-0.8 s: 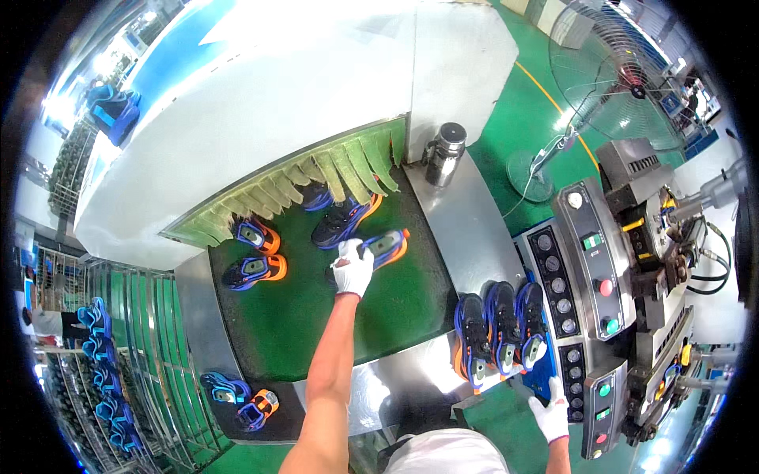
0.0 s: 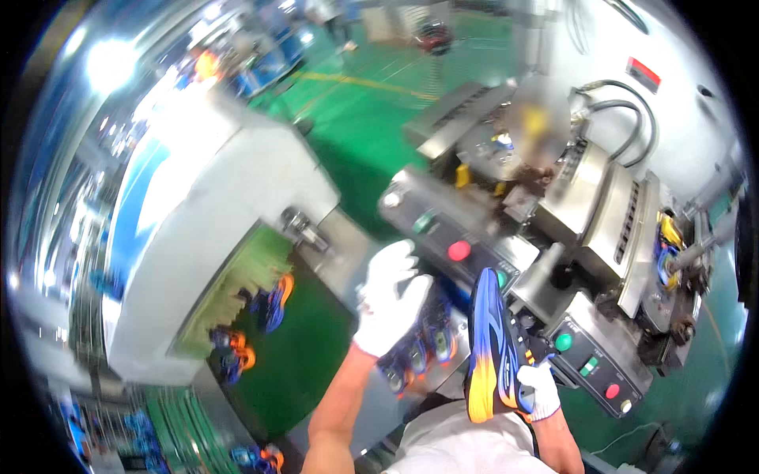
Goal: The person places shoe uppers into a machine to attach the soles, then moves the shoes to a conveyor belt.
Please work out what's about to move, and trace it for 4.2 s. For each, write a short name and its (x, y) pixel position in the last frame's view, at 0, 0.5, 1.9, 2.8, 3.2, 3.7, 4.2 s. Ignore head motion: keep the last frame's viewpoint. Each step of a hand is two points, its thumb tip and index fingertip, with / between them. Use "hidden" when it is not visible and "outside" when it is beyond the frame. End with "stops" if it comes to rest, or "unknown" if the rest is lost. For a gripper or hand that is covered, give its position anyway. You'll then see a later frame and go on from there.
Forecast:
black and blue sneaker with orange heel: (496, 346) (581, 307) (588, 294) (541, 159) (510, 153) (509, 147) (509, 140)
black and blue sneaker with orange heel: hidden (520, 131) (517, 146) (347, 319) (364, 370) (369, 375) (345, 362)
left hand: (424, 284)/(412, 252) (452, 257)/(439, 230) (505, 160)/(489, 151) (317, 338)/(301, 330) (382, 389)/(355, 385) (373, 399)/(366, 392) (336, 395)/(330, 383)
right hand: (518, 375)/(512, 348) (579, 359)/(578, 331) (585, 345)/(587, 324) (517, 157)/(523, 156) (512, 151)/(515, 147) (422, 341)/(425, 300) (385, 395)/(407, 379)

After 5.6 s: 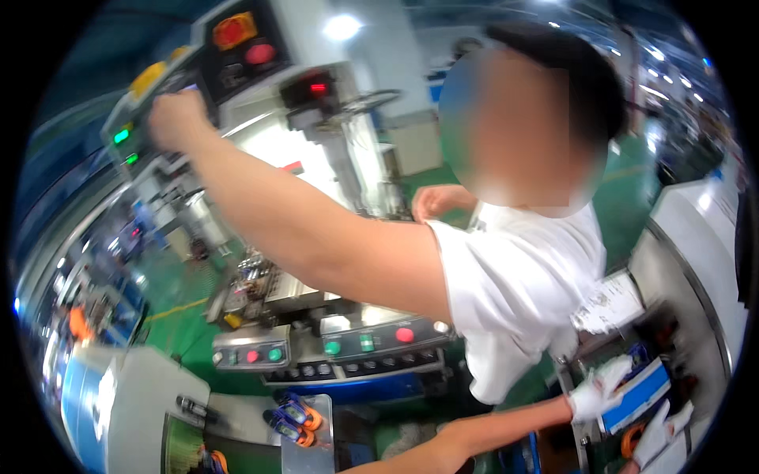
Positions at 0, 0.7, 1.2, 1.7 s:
left hand: (612, 399)/(622, 364) outside outside outside
right hand: (620, 409)/(633, 401) (431, 461)/(437, 451) (413, 472)/(422, 462) (344, 473)/(351, 461)

